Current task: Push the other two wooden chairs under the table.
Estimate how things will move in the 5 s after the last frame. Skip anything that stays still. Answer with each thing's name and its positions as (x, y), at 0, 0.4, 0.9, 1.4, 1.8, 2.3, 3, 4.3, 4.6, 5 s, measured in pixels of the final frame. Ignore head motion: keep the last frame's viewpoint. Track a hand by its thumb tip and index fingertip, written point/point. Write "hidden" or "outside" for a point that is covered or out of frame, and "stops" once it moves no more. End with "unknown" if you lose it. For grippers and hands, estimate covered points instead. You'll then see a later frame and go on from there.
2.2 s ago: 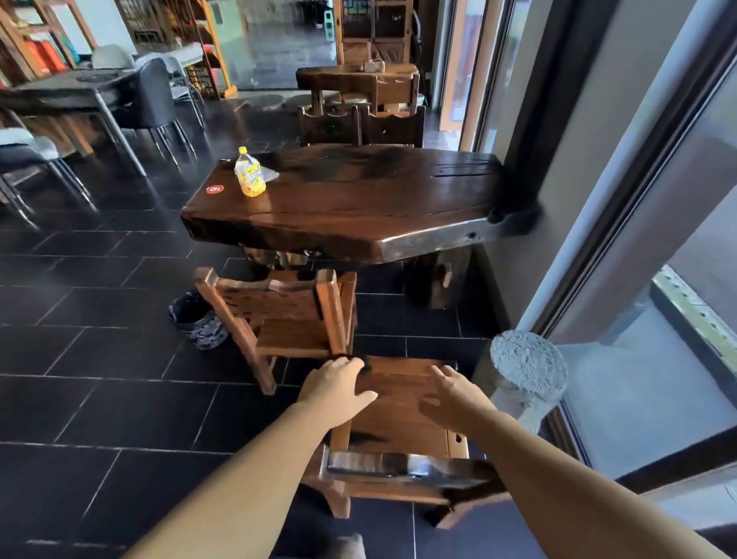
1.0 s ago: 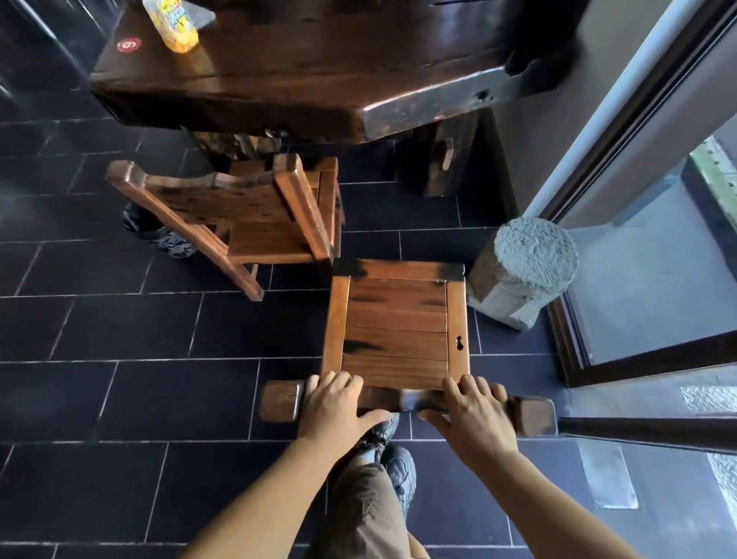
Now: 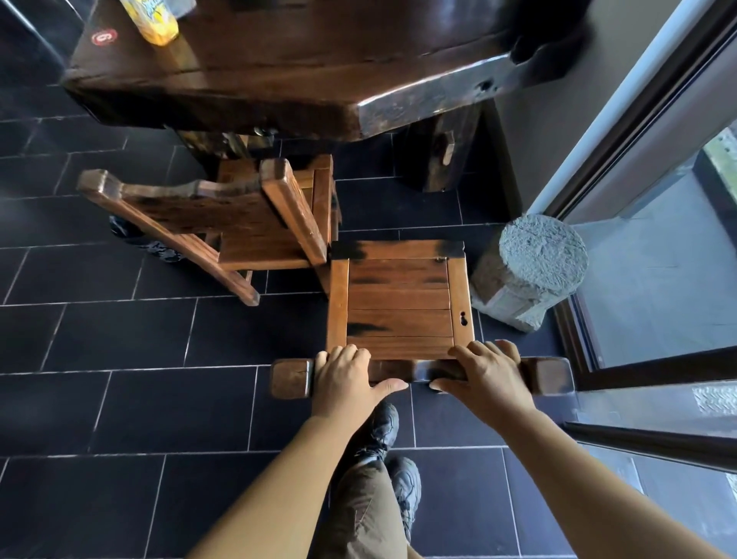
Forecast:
wooden chair with slatted seat: (401, 317) (399, 286) (394, 251) (390, 206) (390, 176) (388, 162) (385, 157) (375, 147) (374, 147) (388, 155)
left hand: (405, 378)/(363, 374) (404, 342)/(365, 336) (399, 298)/(362, 296) (394, 246)/(362, 246) (394, 208)/(364, 210) (394, 191)/(363, 193) (393, 185)/(363, 185) (372, 185)/(362, 162) (355, 171)/(343, 147) (256, 211)/(232, 195)
right hand: (436, 390)/(459, 369) (433, 349)/(457, 330) (427, 308)/(449, 290) (420, 253)/(442, 242) (418, 215)/(439, 204) (416, 199)/(436, 185) (415, 191)/(434, 180) (421, 189)/(428, 160) (416, 184)/(418, 157) (324, 186)/(323, 173)

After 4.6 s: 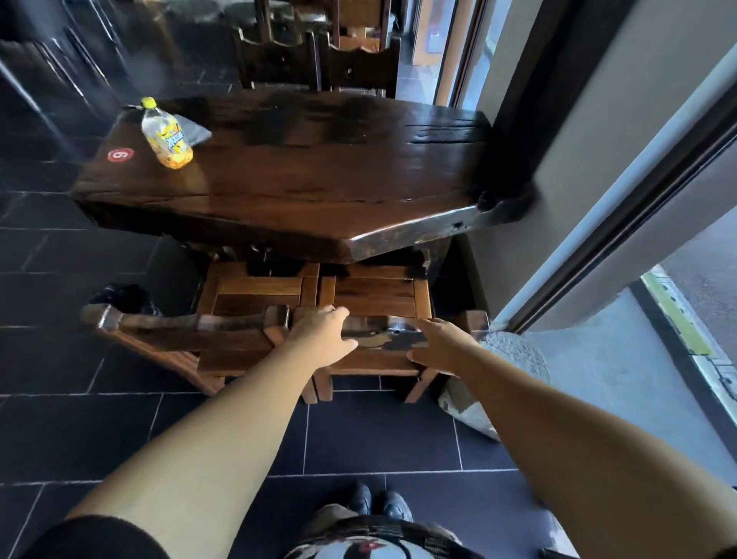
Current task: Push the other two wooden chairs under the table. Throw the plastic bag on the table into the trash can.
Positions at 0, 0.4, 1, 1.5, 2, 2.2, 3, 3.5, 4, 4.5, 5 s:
wooden chair with slatted seat: (374, 319) (300, 259) stops
left hand: (356, 338)/(346, 310) (267, 383)/(244, 361) (5, 475)/outside outside outside outside outside outside (41, 53)/(55, 52) (134, 77)/(153, 80) (177, 110)/(190, 113)
right hand: (409, 352)/(410, 321) (329, 355)/(328, 335) (89, 398)/(96, 362) outside outside outside outside outside (56, 64)/(78, 71) (130, 93)/(146, 107) (161, 129)/(163, 145)

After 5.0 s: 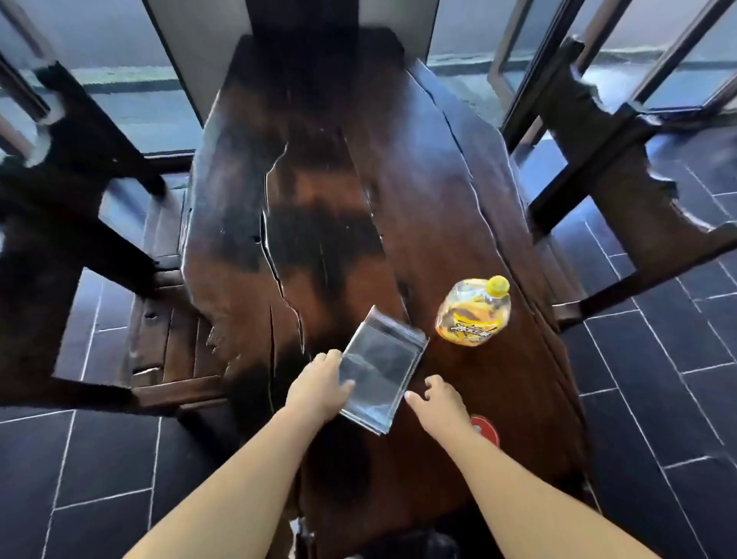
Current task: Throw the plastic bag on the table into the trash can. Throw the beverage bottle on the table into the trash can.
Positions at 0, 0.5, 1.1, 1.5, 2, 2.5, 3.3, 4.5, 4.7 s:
clear plastic bag: (381, 369) (381, 376) (403, 400) (448, 427) (601, 467) outside (572, 478) (546, 490) (546, 490)
left hand: (352, 380)/(340, 364) (359, 369)/(355, 369) (376, 393)/(382, 391) (411, 418)/(418, 415) (567, 457)/(560, 454) (715, 496)/(725, 497) (551, 471)/(556, 469) (633, 483)/(623, 468) (678, 493)/(660, 469)
right hand: (407, 393)/(426, 387) (400, 385)/(411, 382) (422, 406)/(421, 404) (474, 443)/(475, 436) (641, 485)/(638, 481) outside (598, 490)/(594, 484) (663, 490)/(658, 474) (721, 495)/(712, 472)

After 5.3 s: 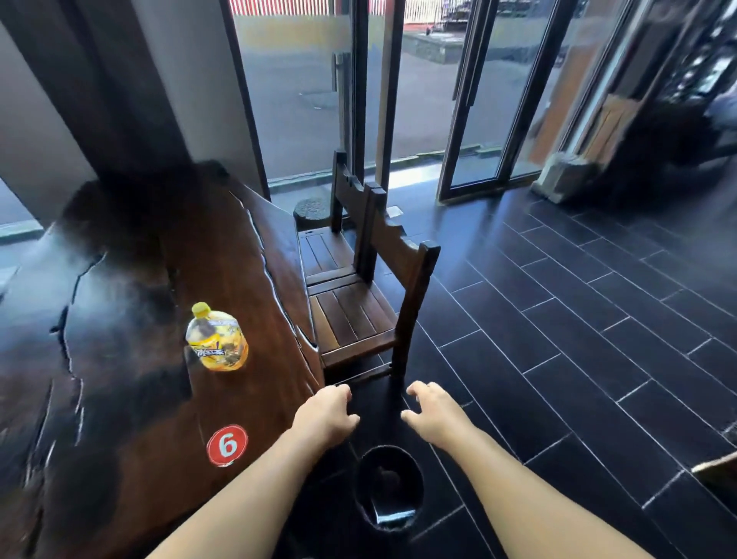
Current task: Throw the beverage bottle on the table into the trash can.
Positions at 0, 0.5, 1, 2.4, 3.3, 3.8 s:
beverage bottle with yellow cap and label: (217, 340) (217, 340) (217, 340) (284, 340) (406, 424) (397, 464)
left hand: (357, 412)/(349, 399) (253, 372)/(242, 361) (187, 345)/(173, 332) (276, 346)/(269, 320) (402, 437)/(392, 408) (393, 474)/(390, 450)
right hand: (403, 408)/(407, 389) (295, 363)/(300, 346) (222, 329)/(242, 309) (273, 333)/(297, 312) (405, 426)/(421, 403) (394, 467)/(409, 447)

